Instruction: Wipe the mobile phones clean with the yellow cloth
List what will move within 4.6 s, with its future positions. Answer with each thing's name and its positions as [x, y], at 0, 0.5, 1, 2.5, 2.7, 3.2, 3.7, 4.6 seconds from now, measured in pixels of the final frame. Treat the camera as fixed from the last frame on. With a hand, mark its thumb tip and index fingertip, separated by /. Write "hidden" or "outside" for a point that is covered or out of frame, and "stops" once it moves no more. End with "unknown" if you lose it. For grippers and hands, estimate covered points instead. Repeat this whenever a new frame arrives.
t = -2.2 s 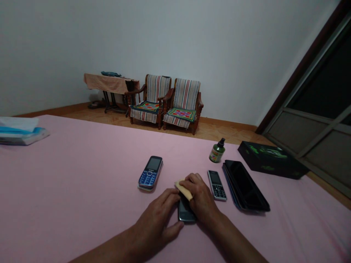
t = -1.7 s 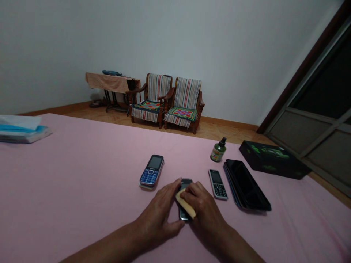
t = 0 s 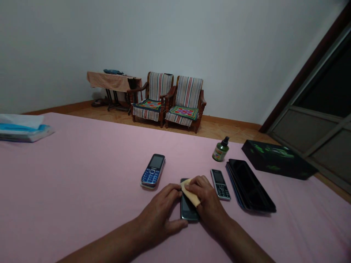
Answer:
yellow cloth: [190, 194] [203, 235] [217, 214] [195, 188] [201, 181] [204, 184] [192, 200] [196, 184]
dark touchscreen phone: [189, 202] [189, 199] [192, 200] [182, 190] [184, 187] [186, 180] [188, 181] [188, 199]
left hand: [184, 223]/[190, 198] [184, 221]/[190, 200] [187, 226]/[193, 202] [176, 199]/[176, 202] [176, 199]/[176, 202] [176, 194]/[175, 197] [178, 196]/[177, 198] [178, 218]/[185, 204]
right hand: [195, 196]/[183, 194] [196, 231]/[193, 232] [204, 217]/[202, 216] [196, 187]/[187, 174] [201, 182]/[192, 171] [197, 178]/[196, 183] [186, 195]/[185, 191] [197, 185]/[187, 180]

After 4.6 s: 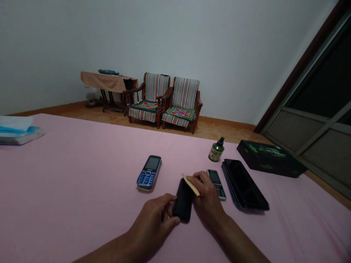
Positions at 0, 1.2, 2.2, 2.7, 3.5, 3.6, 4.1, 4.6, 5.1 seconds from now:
yellow cloth: [191, 186] [186, 210] [187, 233] [203, 221] [206, 220] [214, 218] [224, 234] stops
dark touchscreen phone: [183, 200] [186, 201] [187, 200] [187, 203] [183, 207] [184, 209] [187, 208] [218, 180] [218, 181]
left hand: [174, 220]/[180, 206] [177, 226]/[177, 220] [177, 229]/[185, 200] [180, 231]/[186, 201] [188, 238]/[186, 204] [189, 245]/[184, 208] [177, 240]/[200, 182] [228, 206]/[221, 161] [221, 192]/[220, 158]
right hand: [193, 186]/[183, 181] [187, 212]/[176, 209] [191, 238]/[182, 238] [205, 219]/[194, 211] [204, 225]/[201, 229] [209, 222]/[208, 226] [218, 236]/[218, 243] [223, 239]/[219, 241] [223, 241]/[218, 242]

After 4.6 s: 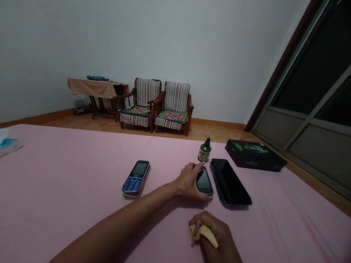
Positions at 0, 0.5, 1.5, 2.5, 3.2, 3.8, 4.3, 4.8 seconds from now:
yellow cloth: [203, 232] [203, 232] [204, 225] [199, 217] [162, 194] [177, 190] [173, 205] [176, 236]
blue keypad phone: [136, 177] [136, 177] [151, 180] [165, 209] [171, 216] [171, 210] stops
left hand: [209, 205]/[204, 162] [201, 192]/[199, 160] [148, 188]/[150, 162] [157, 237]/[163, 212] [160, 246]/[167, 214] [160, 241]/[167, 214] [159, 240]/[167, 212] [162, 239]/[166, 211]
right hand: [202, 238]/[197, 241] [202, 240]/[196, 242] [198, 223]/[195, 228] [191, 214]/[188, 216] [162, 193]/[155, 197] [178, 192]/[170, 189] [178, 206]/[166, 209] [186, 247]/[169, 231]

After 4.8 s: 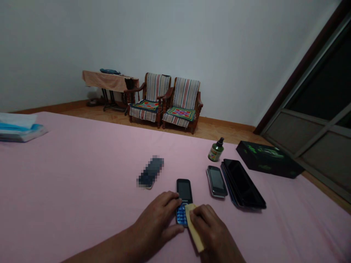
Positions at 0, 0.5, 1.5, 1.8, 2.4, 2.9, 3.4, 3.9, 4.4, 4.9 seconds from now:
yellow cloth: [194, 228] [187, 212] [182, 192] [184, 213] [180, 224] [193, 225] [182, 230] [189, 228] [187, 231] [195, 230]
left hand: [181, 229]/[184, 204] [178, 229]/[180, 191] [181, 229]/[185, 203] [180, 229]/[181, 190] [178, 223]/[183, 196] [180, 228]/[182, 195] [176, 222]/[183, 196] [180, 228]/[182, 196] [178, 225]/[183, 196] [178, 229]/[181, 195]
right hand: [203, 240]/[187, 222] [193, 220]/[181, 215] [184, 192]/[174, 192] [179, 217]/[173, 211] [189, 229]/[176, 217] [200, 230]/[189, 223] [191, 239]/[175, 222] [197, 238]/[185, 226] [193, 237]/[180, 225] [201, 234]/[191, 228]

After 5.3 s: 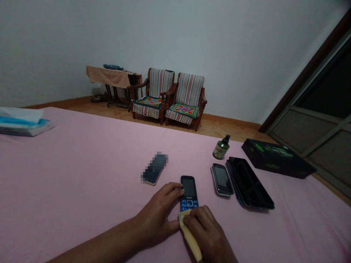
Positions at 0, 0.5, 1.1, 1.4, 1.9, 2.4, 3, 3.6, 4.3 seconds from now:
yellow cloth: [189, 235] [203, 229] [198, 237] [202, 214] [201, 216] [194, 216] [194, 216] [204, 224] [201, 224]
left hand: [183, 218]/[189, 194] [182, 225]/[186, 192] [182, 222]/[188, 194] [182, 226]/[186, 193] [183, 226]/[187, 194] [183, 225]/[188, 194] [183, 223]/[188, 193] [183, 224]/[187, 193] [189, 210]/[192, 196]
right hand: [191, 239]/[182, 228] [208, 234]/[198, 227] [198, 233]/[191, 236] [204, 215]/[191, 208] [202, 216]/[191, 216] [197, 217]/[185, 211] [196, 219]/[185, 211] [202, 218]/[191, 219] [192, 224]/[185, 227]

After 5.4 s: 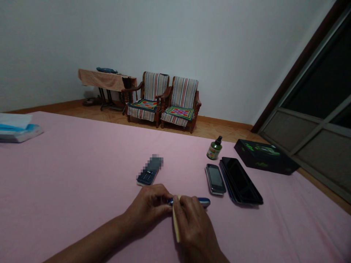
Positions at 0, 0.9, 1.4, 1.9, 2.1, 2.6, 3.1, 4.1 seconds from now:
yellow cloth: [176, 221] [217, 210] [217, 210] [215, 209] [212, 212] [221, 217] [197, 212] [213, 204]
blue keypad phone: [191, 201] [190, 201] [190, 202] [192, 195] [193, 197] [204, 199] [183, 199] [188, 195]
left hand: [176, 208]/[175, 207] [175, 204]/[176, 205] [175, 203]/[175, 205] [178, 199]/[173, 201] [181, 205]/[177, 205] [184, 212]/[183, 194] [174, 206]/[179, 203] [170, 196]/[172, 196]
right hand: [184, 215]/[174, 196] [214, 208]/[204, 205] [214, 211]/[206, 216] [212, 198]/[206, 192] [209, 199]/[203, 204] [208, 208]/[201, 198] [203, 212]/[189, 191] [209, 205]/[204, 190]

